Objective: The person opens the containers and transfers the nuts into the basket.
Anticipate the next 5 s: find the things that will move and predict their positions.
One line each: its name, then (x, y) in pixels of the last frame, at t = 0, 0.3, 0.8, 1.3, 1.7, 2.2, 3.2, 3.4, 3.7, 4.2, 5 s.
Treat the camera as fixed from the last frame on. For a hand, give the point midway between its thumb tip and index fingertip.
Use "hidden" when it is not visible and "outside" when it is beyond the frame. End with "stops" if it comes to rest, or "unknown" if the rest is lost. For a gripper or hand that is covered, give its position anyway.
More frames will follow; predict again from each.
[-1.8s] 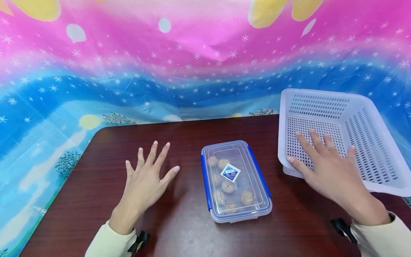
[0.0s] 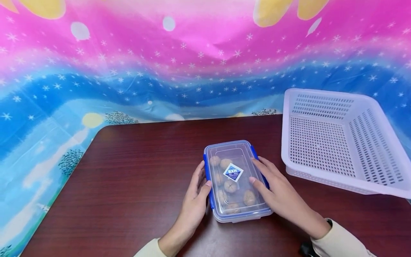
left hand: (209, 171) (212, 170) (213, 169) (212, 166) stops
right hand: (253, 169) (254, 165) (255, 164) (255, 162) stops

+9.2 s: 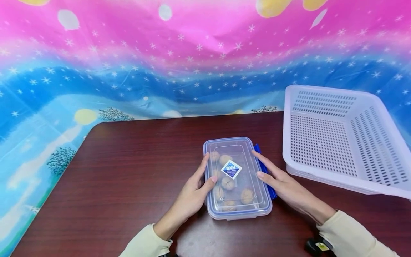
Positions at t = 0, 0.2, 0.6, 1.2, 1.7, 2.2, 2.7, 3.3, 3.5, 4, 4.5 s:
clear plastic lid with blue seal: (236, 175) (236, 175) (235, 175) (236, 175) (236, 175) (236, 175) (236, 175) (235, 171) (235, 170) (235, 164) (237, 160)
right hand: (256, 162) (257, 162) (258, 163) (259, 164) (259, 166) (258, 165) (257, 165) (258, 162) (258, 161) (260, 155) (264, 153)

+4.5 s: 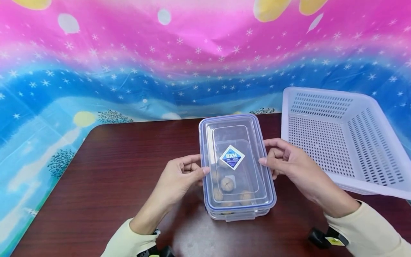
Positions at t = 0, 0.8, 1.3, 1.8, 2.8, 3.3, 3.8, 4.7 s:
clear plastic lid with blue seal: (236, 161) (237, 145) (240, 159) (235, 161) (225, 164) (203, 168) (182, 167) (164, 170)
left hand: (210, 163) (206, 156) (207, 159) (205, 157) (194, 153) (175, 157) (157, 158) (143, 163)
right hand: (262, 154) (270, 149) (265, 153) (265, 155) (253, 151) (229, 148) (209, 147) (188, 154)

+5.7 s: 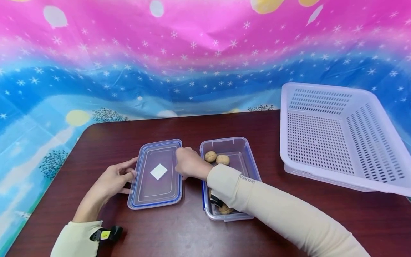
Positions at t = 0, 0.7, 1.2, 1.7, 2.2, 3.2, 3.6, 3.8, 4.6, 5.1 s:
walnut: (225, 184) (225, 184) (225, 184) (225, 184) (225, 184) (225, 184) (224, 183) (224, 184) (225, 183) (229, 174)
left hand: (137, 166) (137, 165) (144, 157) (183, 174) (206, 188) (220, 190) (219, 190) unknown
right hand: (182, 168) (182, 167) (183, 148) (208, 152) (222, 162) (222, 181) (222, 184) (223, 185) (224, 185) (228, 175)

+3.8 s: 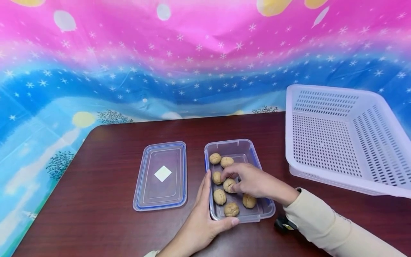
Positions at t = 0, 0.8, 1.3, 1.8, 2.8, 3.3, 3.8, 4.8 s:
walnut: (229, 186) (230, 185) (234, 176) (259, 148) (306, 118) (300, 130) (297, 136) (298, 136)
right hand: (228, 187) (229, 187) (233, 177) (254, 149) (309, 117) (302, 129) (297, 135) (309, 126)

